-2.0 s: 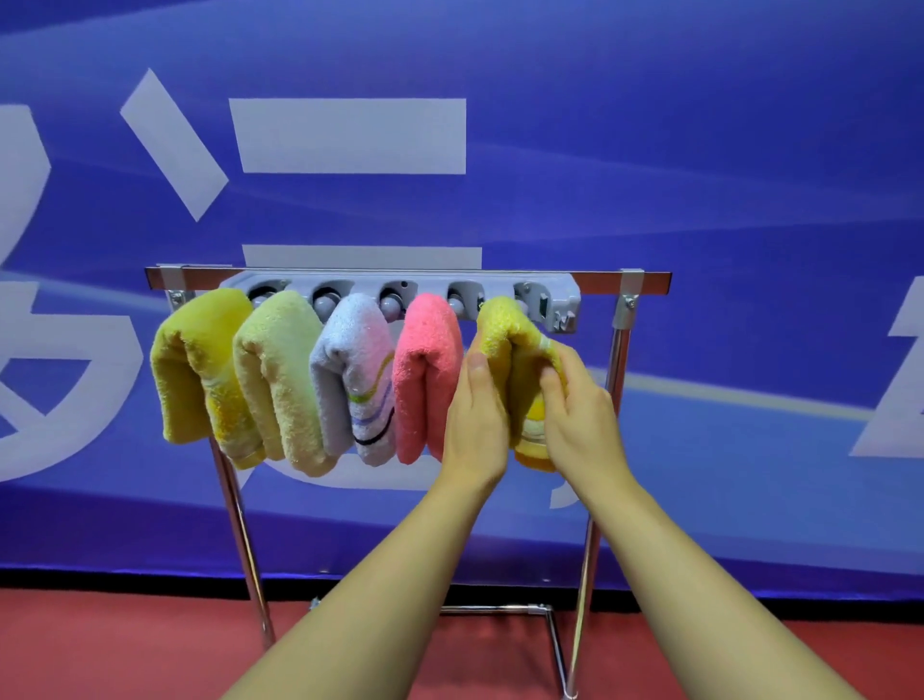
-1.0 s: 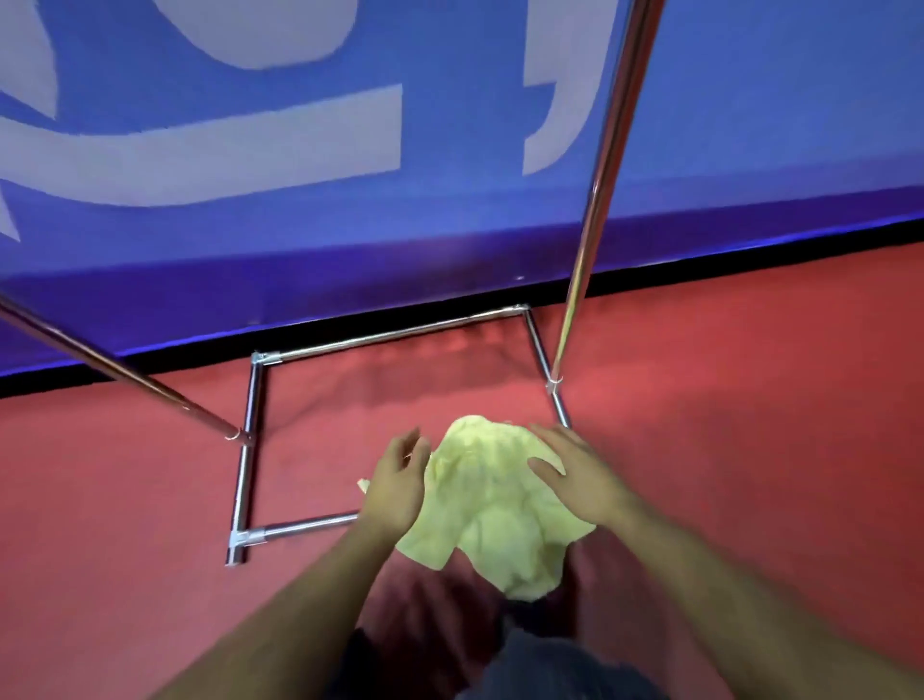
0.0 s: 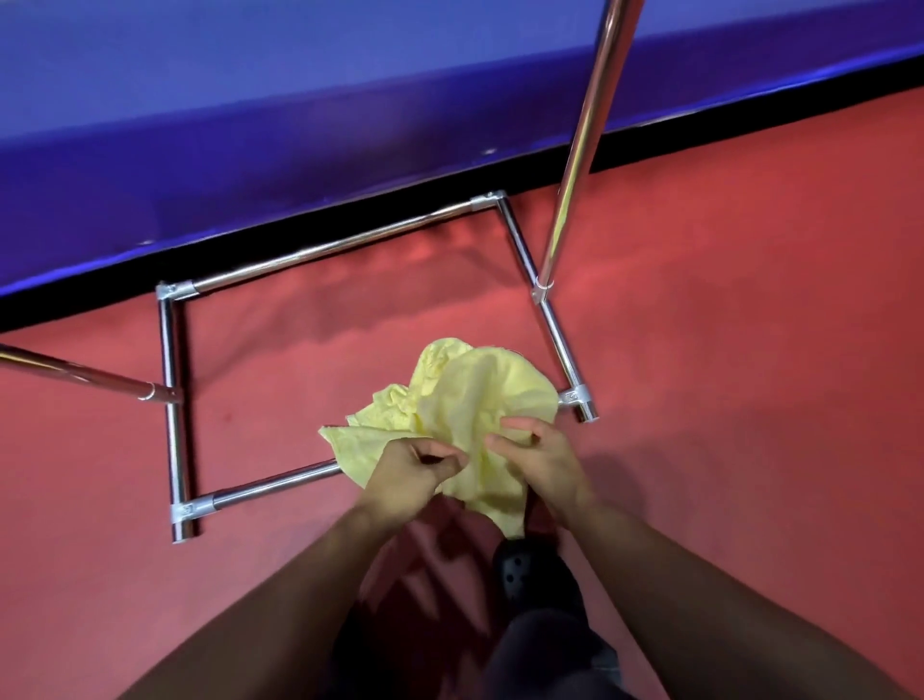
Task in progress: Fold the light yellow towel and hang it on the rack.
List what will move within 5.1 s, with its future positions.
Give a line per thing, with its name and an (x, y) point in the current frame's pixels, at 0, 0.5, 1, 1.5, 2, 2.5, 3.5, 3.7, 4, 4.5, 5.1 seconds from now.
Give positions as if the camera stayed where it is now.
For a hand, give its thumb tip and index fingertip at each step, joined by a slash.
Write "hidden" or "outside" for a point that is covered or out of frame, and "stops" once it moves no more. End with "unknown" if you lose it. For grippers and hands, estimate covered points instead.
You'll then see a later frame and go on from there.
light yellow towel: (462, 419) (434, 528) hidden hidden hidden hidden hidden hidden hidden hidden hidden
left hand: (467, 459)/(468, 462) (425, 518)/(389, 542) unknown
right hand: (485, 443)/(499, 427) (398, 385)/(363, 310) unknown

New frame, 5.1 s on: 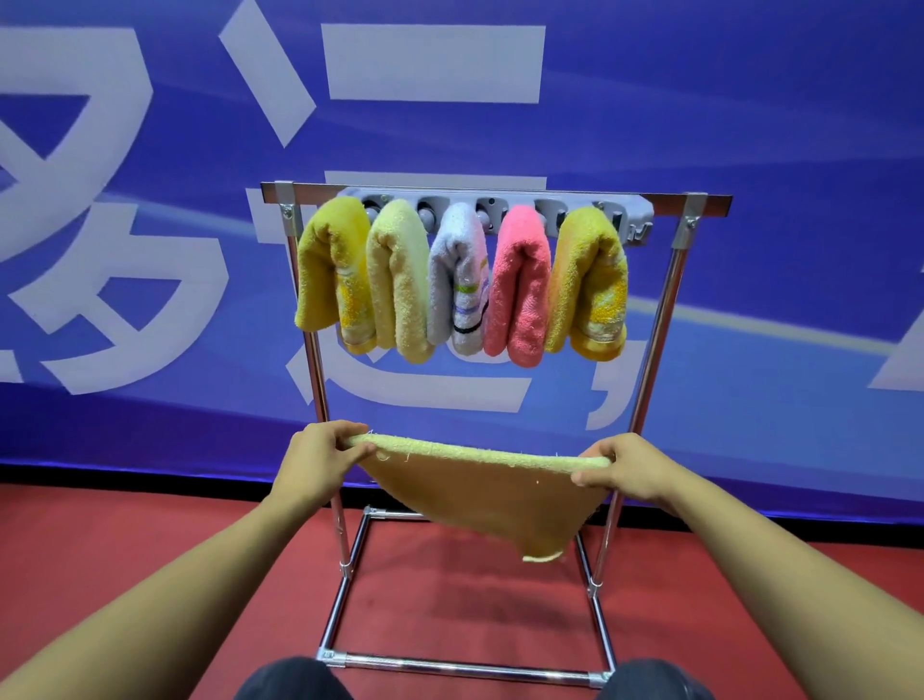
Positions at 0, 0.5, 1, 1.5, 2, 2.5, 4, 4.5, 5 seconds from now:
light yellow towel: (479, 491) (476, 506) (469, 480) (473, 492) (481, 570) (488, 523) (487, 537) (481, 540) (499, 515)
left hand: (374, 443)/(364, 426) (360, 442)/(349, 450) (351, 426)/(352, 422) (357, 443)/(359, 442) (418, 497)/(419, 498) (373, 468)/(375, 472) (480, 478)/(487, 473) (471, 468)/(492, 468) (464, 504)/(464, 483)
right hand: (572, 479)/(581, 479) (574, 453)/(579, 465) (594, 422)/(600, 433) (592, 448)/(592, 451) (535, 499)/(538, 503) (592, 469)/(592, 478) (495, 473)/(493, 475) (494, 474)/(495, 470) (514, 462)/(511, 461)

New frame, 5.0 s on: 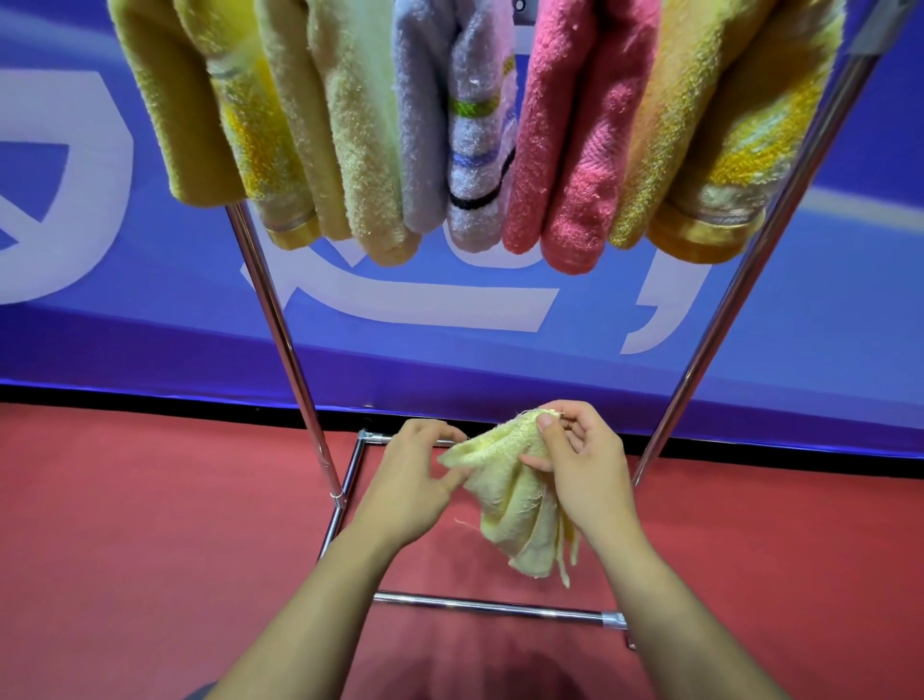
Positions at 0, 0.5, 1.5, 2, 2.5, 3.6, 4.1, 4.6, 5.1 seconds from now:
light yellow towel: (517, 488) (517, 498) (495, 498) (504, 481) (542, 518) (481, 547) (490, 535) (493, 526) (496, 513)
left hand: (468, 468)/(469, 440) (474, 472)/(455, 483) (449, 412)/(439, 395) (459, 436)/(453, 422) (488, 504)/(513, 463) (489, 499)/(477, 451) (483, 491)/(473, 440) (479, 468)/(469, 441) (498, 446)/(475, 407)
right hand: (542, 415)/(537, 415) (573, 404)/(570, 402) (583, 408)/(576, 402) (591, 407)/(585, 401) (591, 418)/(581, 416) (497, 477)/(493, 472) (482, 503)/(489, 470) (498, 464)/(502, 455) (525, 427)/(523, 416)

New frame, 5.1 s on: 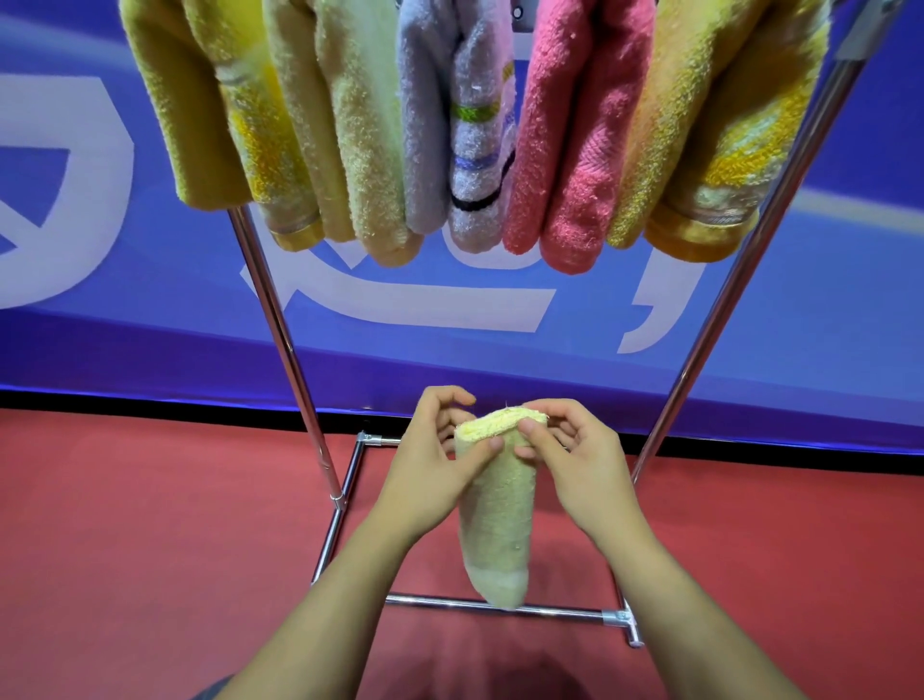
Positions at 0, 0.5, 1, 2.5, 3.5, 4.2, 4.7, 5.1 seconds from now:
light yellow towel: (498, 508) (495, 503) (485, 504) (508, 451) (520, 539) (526, 532) (517, 511) (506, 554)
left hand: (500, 443)/(476, 404) (507, 425)/(510, 402) (516, 436)/(522, 421) (529, 335)/(529, 329) (475, 394)/(536, 442) (542, 467)/(543, 462) (524, 467)/(530, 462) (527, 514)/(533, 501)
right hand: (525, 424)/(524, 413) (519, 423)/(520, 388) (477, 487)/(482, 459) (479, 507)/(483, 485) (539, 447)/(514, 419) (530, 459)/(523, 412) (527, 435)/(538, 387) (507, 484)/(512, 465)

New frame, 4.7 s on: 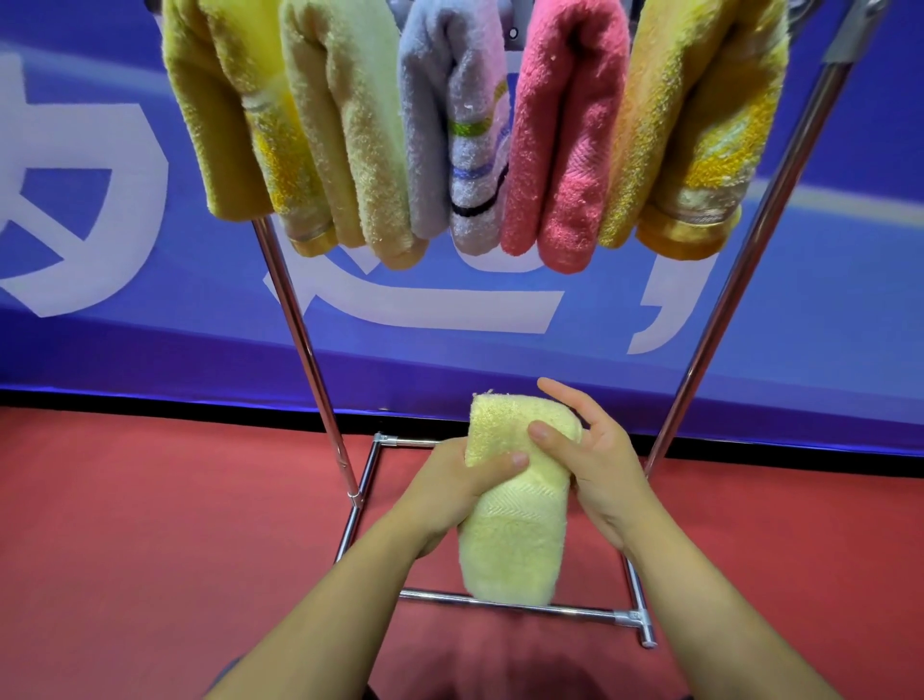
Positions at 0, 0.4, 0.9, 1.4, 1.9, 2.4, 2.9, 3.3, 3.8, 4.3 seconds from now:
light yellow towel: (517, 498) (507, 539) (525, 503) (517, 507) (522, 439) (548, 430) (831, 237) outside outside (826, 64)
left hand: (524, 457)/(530, 453) (526, 501)/(533, 490) (527, 536)/(530, 511) (533, 487)/(533, 469) (531, 459)/(548, 423) (523, 399)/(536, 391) (761, 202)/(775, 219) outside outside (846, 82)/(803, 113)
right hand: (525, 426)/(537, 382) (507, 472)/(512, 456) (547, 421)/(549, 410) (533, 422)/(545, 396) (522, 421)/(512, 415) (564, 406)/(547, 419) outside/(916, 169) outside outside (873, 89)/(813, 99)

